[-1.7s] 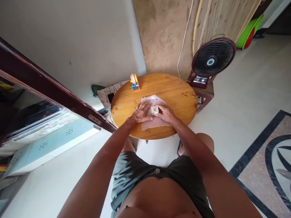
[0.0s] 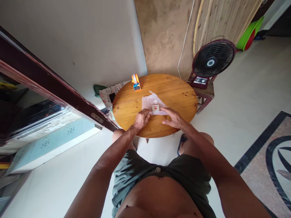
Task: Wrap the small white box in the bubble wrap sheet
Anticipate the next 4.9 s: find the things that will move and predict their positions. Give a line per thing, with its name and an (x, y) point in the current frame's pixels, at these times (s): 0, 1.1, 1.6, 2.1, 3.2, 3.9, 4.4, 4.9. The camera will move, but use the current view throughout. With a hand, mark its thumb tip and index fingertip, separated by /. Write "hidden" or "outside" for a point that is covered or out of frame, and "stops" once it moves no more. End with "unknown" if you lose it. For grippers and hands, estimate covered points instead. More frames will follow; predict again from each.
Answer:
left hand: (152, 113)/(153, 113) (150, 105)/(150, 103) (158, 118)/(159, 108) (160, 111)/(160, 109) (160, 111)/(160, 109) (159, 110)/(160, 110) (159, 113)/(160, 109) (157, 115)/(160, 108)
right hand: (161, 121)/(159, 109) (161, 106)/(161, 107) (162, 107)/(163, 107) (164, 106)/(165, 106) (164, 106)/(172, 95) (162, 108)/(164, 108) (161, 109)/(161, 107) (158, 104)/(159, 101)

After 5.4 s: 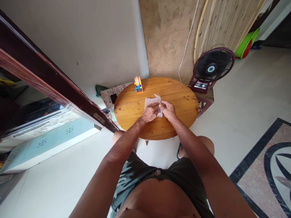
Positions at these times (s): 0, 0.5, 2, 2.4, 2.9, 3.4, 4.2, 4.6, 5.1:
left hand: (157, 111)/(162, 107) (156, 104)/(157, 100) unknown
right hand: (159, 105)/(160, 102) (159, 111)/(156, 110) (158, 114)/(153, 110) stops

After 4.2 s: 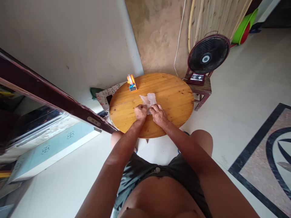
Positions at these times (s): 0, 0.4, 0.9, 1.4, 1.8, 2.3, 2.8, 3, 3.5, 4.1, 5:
left hand: (146, 105)/(147, 108) (147, 105)/(148, 107) (148, 105)/(149, 106) (148, 106)/(149, 108) (149, 106)/(151, 108) (148, 109)/(152, 108) (149, 110)/(151, 107) (150, 111)/(152, 107) (151, 111)/(153, 107) stops
right hand: (153, 112)/(148, 109) (152, 112)/(148, 108) (153, 113)/(147, 108) (152, 113)/(147, 109) (153, 114)/(147, 110) (153, 113)/(148, 111) (154, 113)/(149, 111) (154, 112)/(150, 108) (152, 101)/(150, 98) (149, 98)/(148, 99) unknown

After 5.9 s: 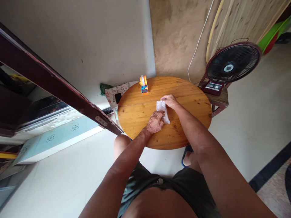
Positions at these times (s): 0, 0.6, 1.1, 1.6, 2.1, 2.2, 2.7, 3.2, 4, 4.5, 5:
bubble wrap sheet: (162, 111) (163, 112) (163, 111) (163, 111) (163, 110) (163, 111) (165, 117) (162, 118) (164, 120) (164, 118) (164, 117)
right hand: (161, 101)/(160, 100) (159, 101)/(162, 102) (159, 100)/(161, 101) (159, 103)/(163, 103) (159, 103)/(164, 103) (160, 103)/(163, 104) (163, 113)/(165, 114) (165, 120)/(163, 122) (167, 118)/(162, 118) (169, 117)/(162, 114) (168, 120)/(163, 117)

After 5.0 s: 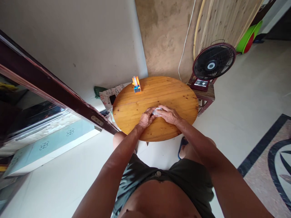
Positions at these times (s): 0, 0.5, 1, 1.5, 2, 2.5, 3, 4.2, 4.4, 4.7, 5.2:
left hand: (157, 115)/(156, 108) (157, 115)/(156, 108) (157, 116)/(156, 108) (157, 115)/(156, 108) (157, 115)/(156, 107) (155, 118)/(151, 104) (152, 116)/(152, 107) (152, 116)/(155, 110) (150, 116)/(154, 114) (147, 114)/(150, 110) (148, 117)/(153, 111)
right hand: (160, 115)/(156, 112) (159, 115)/(156, 112) (159, 114)/(156, 113) (159, 114)/(156, 111) (158, 115)/(157, 105) (159, 116)/(158, 105) (160, 116)/(159, 104) (162, 114)/(157, 108) (164, 114)/(158, 112) (165, 112)/(165, 104) (160, 118)/(157, 109)

